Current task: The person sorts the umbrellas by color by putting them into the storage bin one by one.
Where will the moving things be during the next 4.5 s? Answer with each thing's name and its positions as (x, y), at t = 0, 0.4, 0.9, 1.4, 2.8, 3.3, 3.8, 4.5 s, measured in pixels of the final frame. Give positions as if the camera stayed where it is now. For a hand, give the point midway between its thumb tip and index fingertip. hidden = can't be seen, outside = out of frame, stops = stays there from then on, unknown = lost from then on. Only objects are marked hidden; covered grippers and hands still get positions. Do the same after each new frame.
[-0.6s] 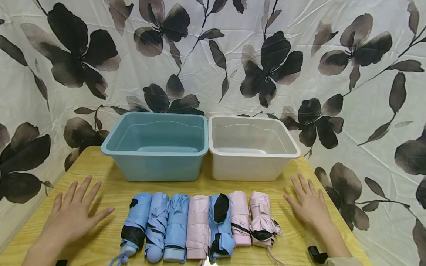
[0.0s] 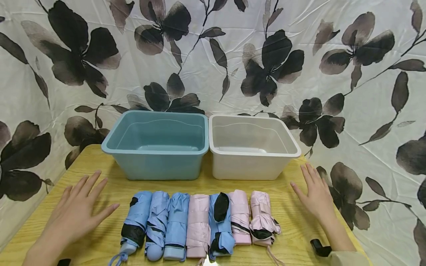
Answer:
blue folded umbrella with black band: (136, 222) (136, 222) (137, 220) (138, 220) (130, 210) (129, 187) (148, 140) (183, 120)
left hand: (110, 189) (131, 200) (147, 205) (150, 204) (136, 190) (130, 166) (140, 120) (171, 105)
right hand: (289, 172) (290, 156) (284, 143) unknown

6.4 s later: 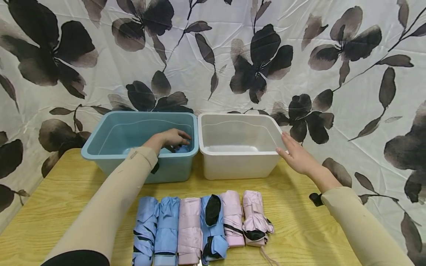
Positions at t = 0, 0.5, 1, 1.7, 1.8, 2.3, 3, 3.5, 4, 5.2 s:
periwinkle folded umbrella with black stripes: (145, 231) (145, 231) (145, 231) (145, 231) (145, 231) (145, 231) (146, 231) (144, 230) (142, 229) (142, 171)
left hand: (185, 141) (187, 134) (176, 137) (141, 184) (139, 190) (138, 204) (150, 210) (146, 210) (143, 210) (134, 155)

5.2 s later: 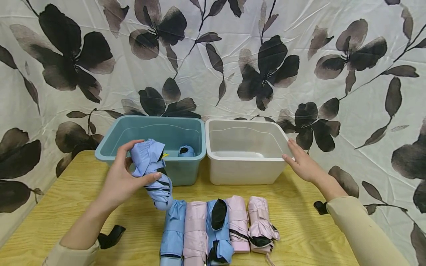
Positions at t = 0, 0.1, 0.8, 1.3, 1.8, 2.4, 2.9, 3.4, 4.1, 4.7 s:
periwinkle folded umbrella with black stripes: (153, 172) (155, 164) (171, 126) (175, 134) (174, 141) (178, 146) (176, 149) stops
left hand: (146, 156) (147, 148) (163, 111) (169, 121) (170, 135) (173, 145) (170, 147) (174, 148) (186, 134) (175, 153)

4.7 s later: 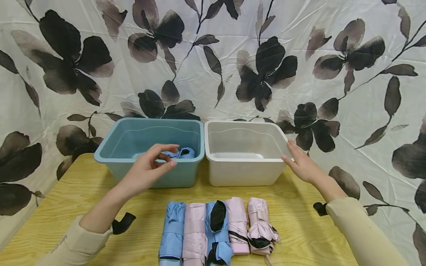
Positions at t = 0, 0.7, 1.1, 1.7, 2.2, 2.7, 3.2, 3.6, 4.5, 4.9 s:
sky blue flat folded umbrella: (172, 235) (172, 235) (173, 234) (172, 234) (168, 232) (164, 217) (162, 174) (159, 144) (155, 137) (157, 144)
left hand: (173, 155) (174, 204) (177, 214) (177, 215) (171, 214) (165, 194) (157, 154) (152, 125) (151, 124) (154, 137)

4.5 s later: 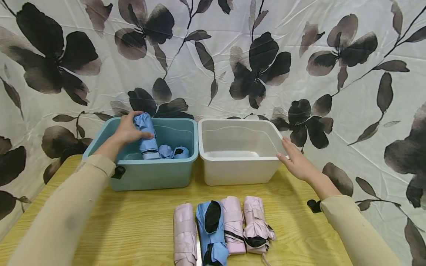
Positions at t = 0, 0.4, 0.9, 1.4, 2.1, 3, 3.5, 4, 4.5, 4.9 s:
sky blue flat folded umbrella: (146, 137) (148, 144) (149, 149) (151, 152) (148, 153) stops
left hand: (142, 124) (146, 137) (146, 146) (149, 149) (150, 146) (156, 135) (167, 177) (178, 209) (187, 214) (188, 216)

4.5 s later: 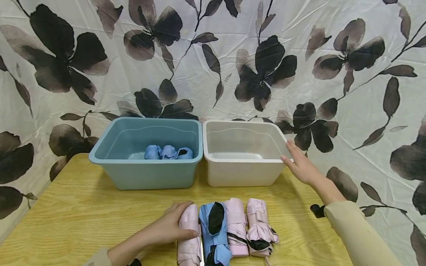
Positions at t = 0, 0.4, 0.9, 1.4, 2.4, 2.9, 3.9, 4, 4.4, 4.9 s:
plain pink folded umbrella: (189, 236) (190, 237) (186, 237) (187, 224) (199, 142) (215, 124) (229, 145) (230, 149) (229, 151) (226, 154)
left hand: (191, 214) (192, 216) (191, 217) (189, 202) (192, 125) (208, 109) (226, 139) (226, 143) (227, 148) (231, 149)

